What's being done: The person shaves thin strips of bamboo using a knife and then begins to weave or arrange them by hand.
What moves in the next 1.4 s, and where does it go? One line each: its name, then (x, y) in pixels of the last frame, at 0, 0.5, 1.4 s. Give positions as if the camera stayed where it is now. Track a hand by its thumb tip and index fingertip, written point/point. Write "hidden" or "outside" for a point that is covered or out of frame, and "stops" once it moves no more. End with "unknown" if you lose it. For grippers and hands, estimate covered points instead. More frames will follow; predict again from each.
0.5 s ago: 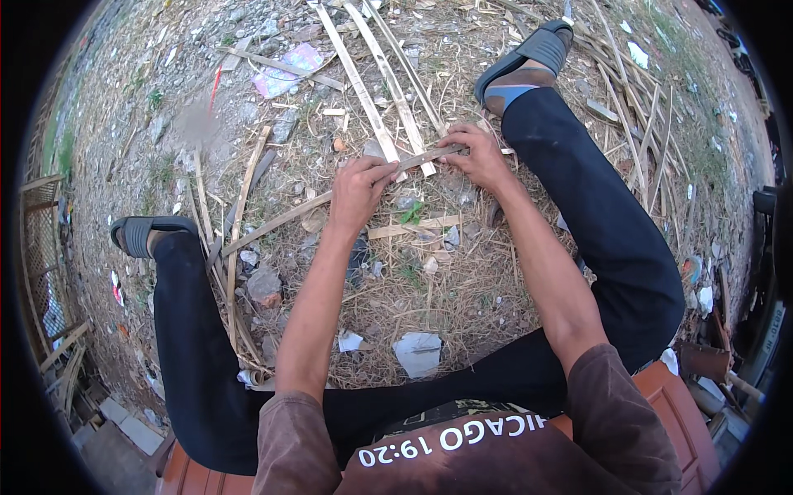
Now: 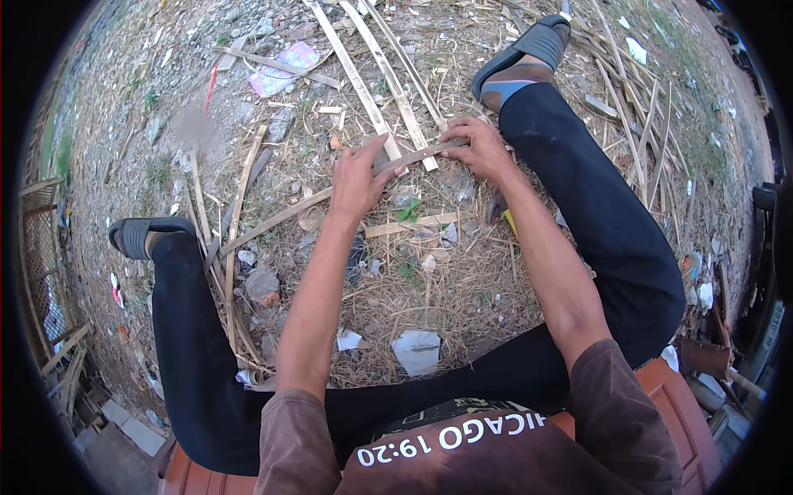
left hand: (395, 168)/(385, 138) (396, 159)/(375, 133) (399, 146)/(377, 119)

